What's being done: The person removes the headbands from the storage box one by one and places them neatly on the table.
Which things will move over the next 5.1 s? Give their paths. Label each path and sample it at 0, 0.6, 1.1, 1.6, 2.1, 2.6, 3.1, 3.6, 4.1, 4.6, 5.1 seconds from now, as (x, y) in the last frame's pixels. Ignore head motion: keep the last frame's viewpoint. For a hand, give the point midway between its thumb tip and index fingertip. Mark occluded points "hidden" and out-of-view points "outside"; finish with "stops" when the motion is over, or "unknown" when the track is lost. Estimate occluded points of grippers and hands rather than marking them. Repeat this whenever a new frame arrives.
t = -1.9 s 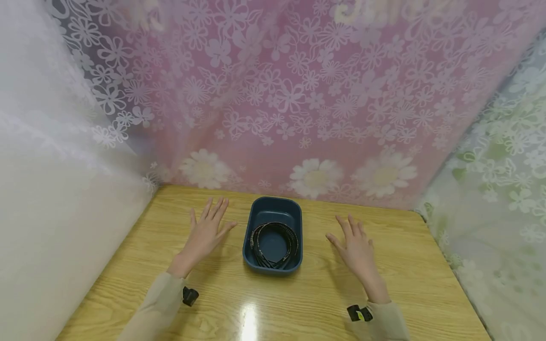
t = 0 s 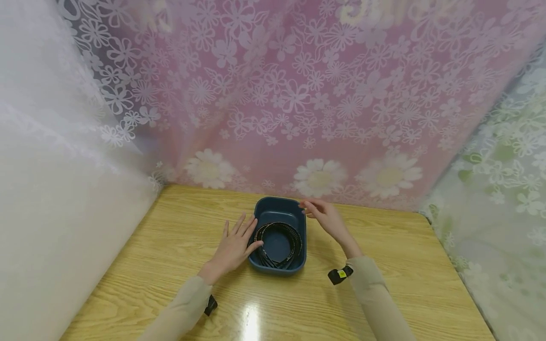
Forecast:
black toothed headband: (279, 243) (279, 243) (279, 243) (279, 243) (279, 242) (280, 241) (283, 235) (294, 230) (304, 229) (318, 231) (330, 231)
right hand: (308, 202) (297, 207) (291, 214) (288, 220) (287, 223) (289, 220) (293, 214) (302, 210) (313, 209) (328, 211) (340, 212)

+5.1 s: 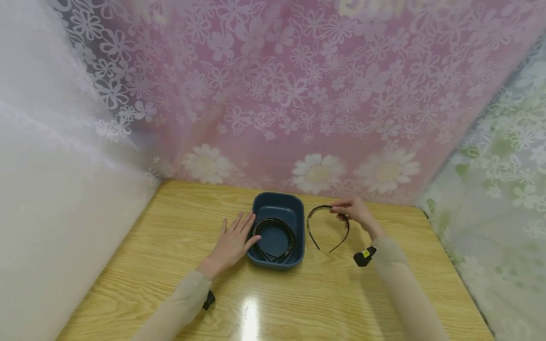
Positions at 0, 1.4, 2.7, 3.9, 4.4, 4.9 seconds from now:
black toothed headband: (328, 226) (327, 237) stops
right hand: (338, 207) (332, 217) (331, 210) (287, 215) (284, 223) (284, 219)

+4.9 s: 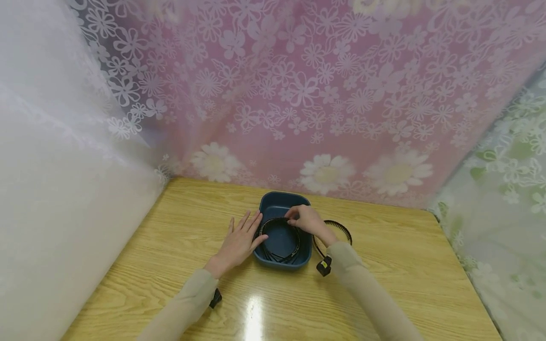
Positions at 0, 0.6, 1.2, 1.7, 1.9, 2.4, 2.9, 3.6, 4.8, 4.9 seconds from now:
black headband: (282, 239) (284, 238) (296, 231) (316, 223) (324, 223) (338, 223) (361, 223) (377, 233) (379, 247) (379, 247)
right hand: (292, 220) (299, 215) (314, 210) (333, 205) (341, 204) (359, 205) (382, 209) (398, 219) (394, 230) (393, 231)

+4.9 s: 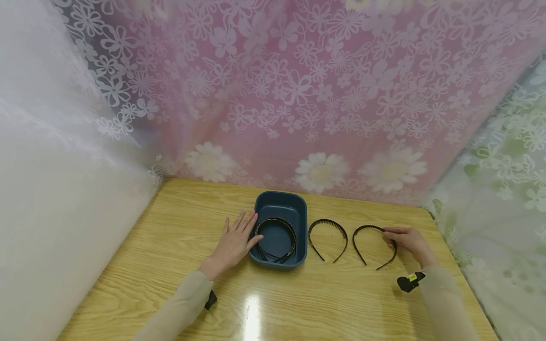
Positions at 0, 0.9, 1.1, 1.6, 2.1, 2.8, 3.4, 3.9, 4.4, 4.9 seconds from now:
right hand: (388, 229) (388, 218) (383, 213) (357, 204) (321, 202) (294, 209) (284, 220) (283, 222) (284, 218) (289, 221)

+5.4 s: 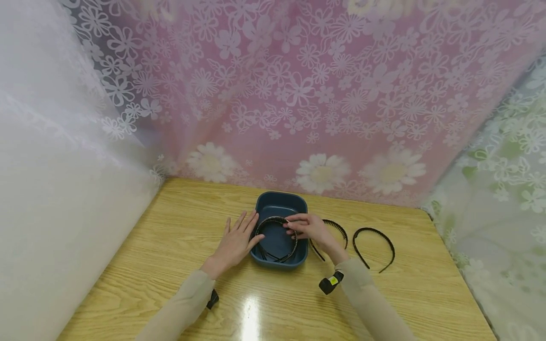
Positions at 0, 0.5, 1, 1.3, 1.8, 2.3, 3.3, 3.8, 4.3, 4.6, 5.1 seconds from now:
dark toothed headband with beaded trim: (276, 239) (290, 231) (308, 224) (322, 226) (344, 230) (365, 233) (408, 248) (422, 254) (425, 257) stops
right hand: (293, 222) (307, 210) (323, 204) (335, 204) (357, 209) (379, 213) (419, 229) (426, 231) (426, 233) (423, 234) (421, 236)

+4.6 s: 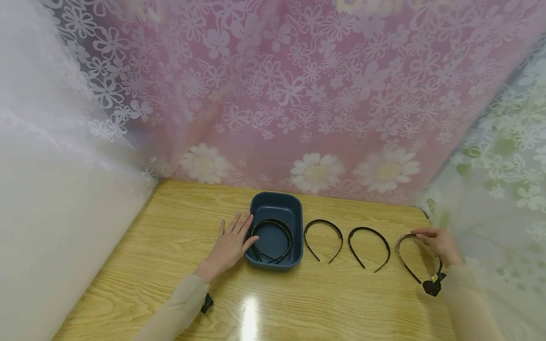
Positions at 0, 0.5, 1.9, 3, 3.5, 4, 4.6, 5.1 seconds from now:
right hand: (418, 232) (417, 234) (379, 207) (302, 200) unknown

